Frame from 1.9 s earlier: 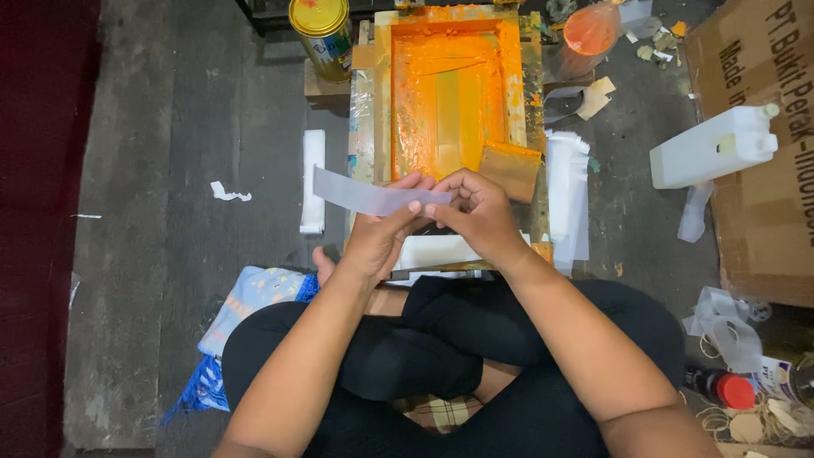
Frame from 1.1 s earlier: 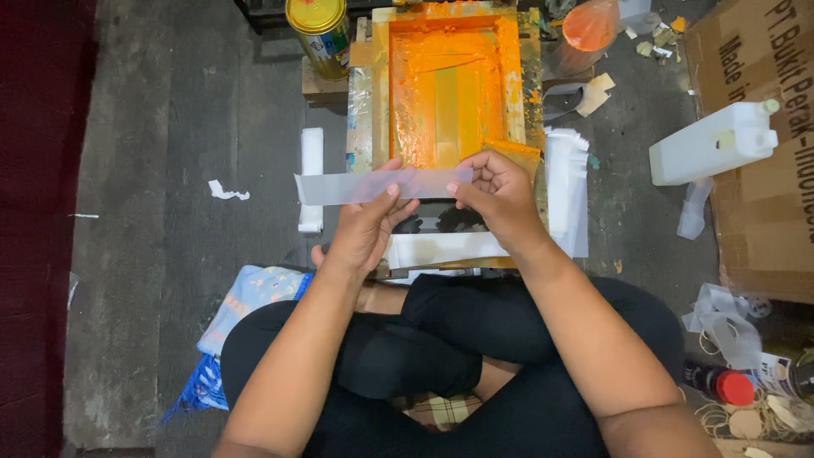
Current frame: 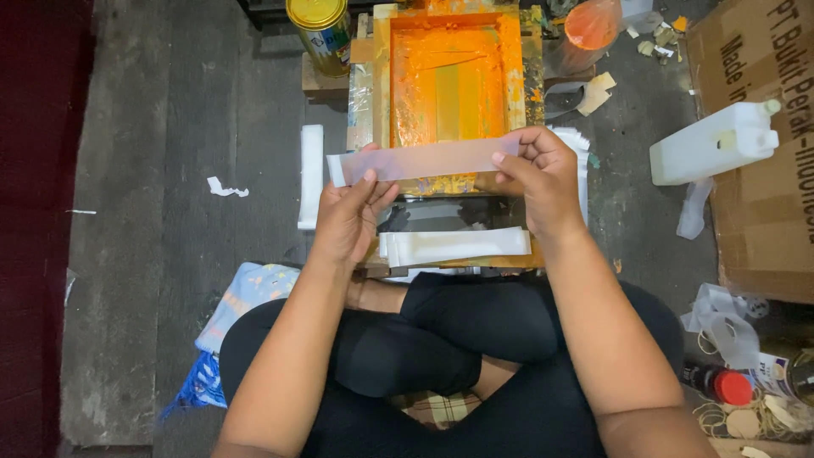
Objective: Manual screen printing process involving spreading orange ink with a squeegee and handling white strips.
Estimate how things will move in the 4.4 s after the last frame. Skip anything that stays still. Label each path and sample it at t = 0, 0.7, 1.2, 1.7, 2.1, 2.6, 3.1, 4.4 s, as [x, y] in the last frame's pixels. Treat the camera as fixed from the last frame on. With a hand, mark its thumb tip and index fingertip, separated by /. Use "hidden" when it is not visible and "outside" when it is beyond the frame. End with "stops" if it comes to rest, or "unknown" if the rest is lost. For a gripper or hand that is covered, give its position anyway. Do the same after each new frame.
translucent white strip: [424, 160] [440, 154] [443, 153] [464, 168] [477, 181] [485, 198] [485, 192] [419, 167]
left hand: [373, 176]/[369, 149] [356, 168]/[361, 149] [355, 170]/[362, 151] [374, 178]/[378, 162] [396, 191]/[397, 180] [428, 208]/[425, 202] [412, 196]/[410, 195] [346, 183]/[342, 176]
right hand: [495, 156]/[504, 143] [518, 145]/[521, 133] [516, 146]/[500, 130] [455, 184]/[450, 187] [437, 191]/[431, 198] [428, 200]/[419, 190] [439, 189]/[429, 175] [486, 158]/[482, 147]

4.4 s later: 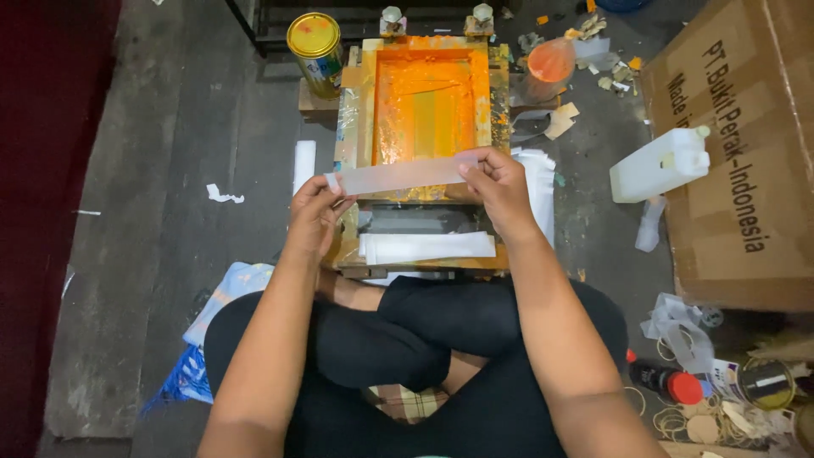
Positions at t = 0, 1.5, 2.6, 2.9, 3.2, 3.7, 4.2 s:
translucent white strip: [404, 174] [407, 170] [372, 196] [370, 191] [370, 189] [383, 186] [390, 181]
left hand: [339, 187]/[336, 182] [336, 168]/[334, 148] [412, 206]/[407, 181] [400, 197]/[397, 177] [393, 194]/[390, 178] [385, 187]/[385, 170] [375, 184]/[376, 169]
right hand: [462, 168]/[459, 159] [476, 174]/[477, 168] [418, 208]/[417, 199] [428, 201]/[428, 192] [435, 197]/[435, 186] [454, 186]/[454, 174] [461, 182]/[461, 170]

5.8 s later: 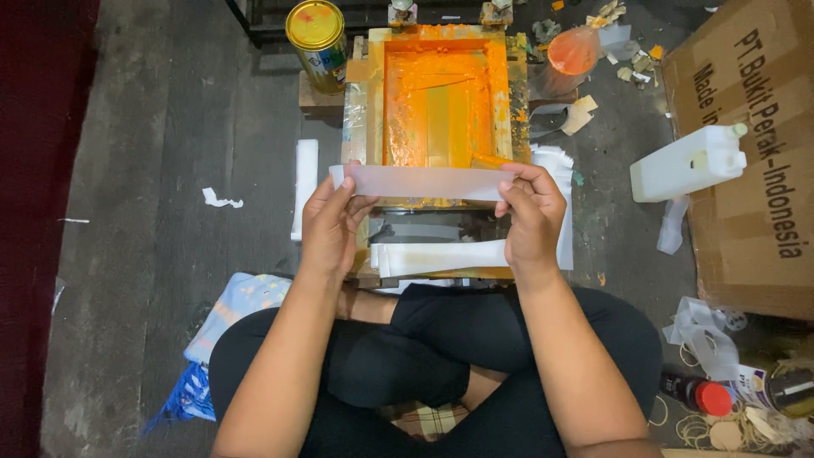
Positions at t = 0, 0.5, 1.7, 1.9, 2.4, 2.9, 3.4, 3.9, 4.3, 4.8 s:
translucent white strip: [424, 182] [426, 180] [498, 214] [495, 214] [484, 208] [453, 189] [403, 204] [349, 191] [296, 152] [299, 162]
left hand: [348, 182]/[352, 168] [348, 182]/[350, 167] [416, 220]/[416, 207] [416, 221]/[414, 209] [407, 209]/[406, 196] [374, 194]/[375, 190] [327, 221]/[326, 218] [287, 225]/[289, 218] [267, 189]/[275, 183] [296, 213]/[301, 210]
right hand: [504, 182]/[504, 166] [504, 180]/[499, 159] [427, 214]/[427, 225] [432, 214]/[430, 229] [447, 204]/[441, 188] [472, 186]/[465, 189] [493, 186]/[491, 175] [447, 175]/[434, 159] [333, 125]/[319, 111] [307, 113]/[298, 107]

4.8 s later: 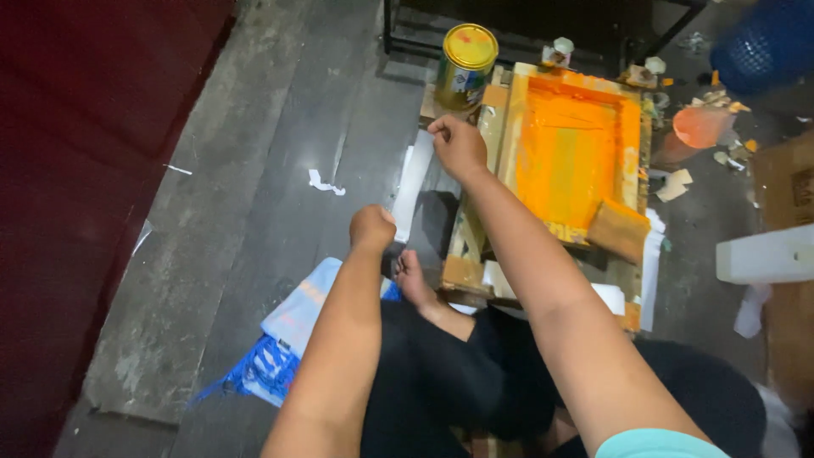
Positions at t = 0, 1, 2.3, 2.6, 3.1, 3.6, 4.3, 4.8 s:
translucent white strip: [412, 182] [413, 190] [445, 212] stops
left hand: [384, 227]/[389, 226] [393, 226]/[390, 225] [517, 312]/[522, 263] [505, 319]/[516, 276] [499, 309]/[509, 281] [497, 308]/[508, 279] [500, 308]/[507, 280] [511, 307]/[512, 279]
right hand: [439, 140]/[431, 133] [428, 160]/[424, 147] [568, 311]/[561, 274] [560, 315]/[543, 279] [567, 315]/[553, 284] [566, 316]/[551, 284] [570, 316]/[560, 292] [575, 317]/[568, 289]

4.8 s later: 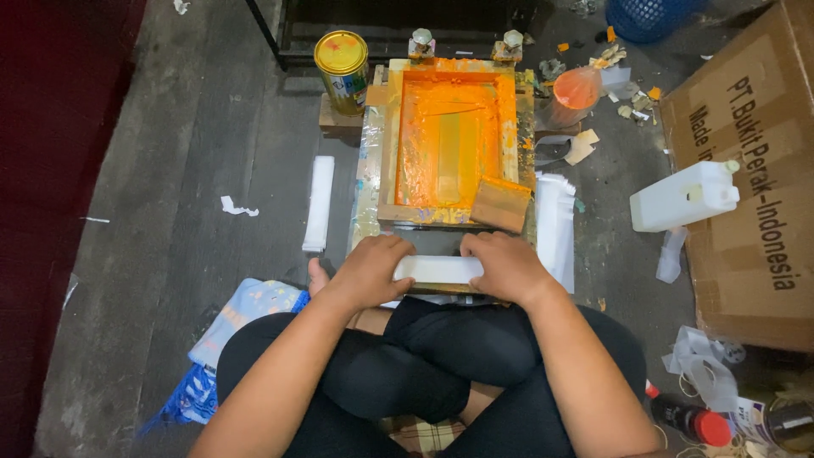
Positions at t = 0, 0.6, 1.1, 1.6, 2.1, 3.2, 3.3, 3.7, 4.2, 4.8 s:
translucent white strip: [440, 268] [442, 266] [450, 225] [444, 193] [454, 200] [475, 221] [473, 220] [463, 217] [445, 208] [423, 198]
left hand: [409, 282]/[410, 255] [403, 278]/[411, 251] [400, 231]/[400, 224] [372, 196]/[373, 193] [381, 203]/[381, 197] [410, 222]/[407, 214] [406, 219]/[404, 212] [395, 214]/[396, 209] [377, 204]/[379, 199] [355, 195]/[356, 189]
right hand: [477, 280]/[469, 255] [476, 279]/[470, 254] [485, 238]/[479, 209] [499, 189]/[505, 170] [453, 207]/[451, 185] [426, 217]/[423, 213] [429, 217]/[424, 207] [436, 214]/[430, 204] [443, 208]/[439, 206] [455, 200]/[452, 191]

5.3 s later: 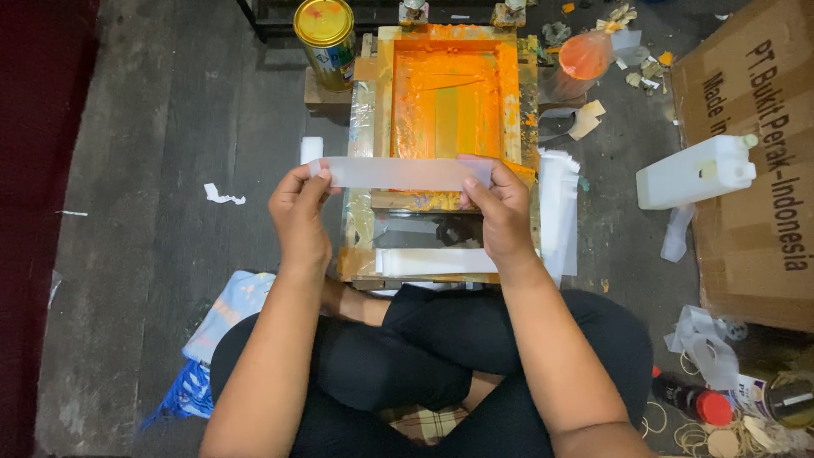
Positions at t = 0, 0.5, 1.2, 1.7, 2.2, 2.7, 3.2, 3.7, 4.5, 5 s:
translucent white strip: [402, 173] [400, 170] [366, 195] [367, 196] [385, 186] [414, 171] [424, 164] [423, 169] [425, 169] [437, 176]
left hand: [328, 172]/[327, 166] [325, 168]/[331, 157] [409, 203]/[403, 168] [404, 196]/[397, 173] [382, 184]/[376, 163] [359, 177]/[356, 164] [346, 170]/[341, 160] [339, 174]/[336, 172] [351, 177]/[339, 156] [362, 181]/[349, 160]
right hand: [466, 178]/[461, 156] [473, 177]/[466, 155] [426, 204]/[421, 182] [428, 207]/[422, 192] [460, 189]/[457, 174] [490, 174]/[492, 155] [495, 169]/[499, 159] [499, 164]/[501, 170] [502, 167]/[518, 139] [493, 185]/[474, 148]

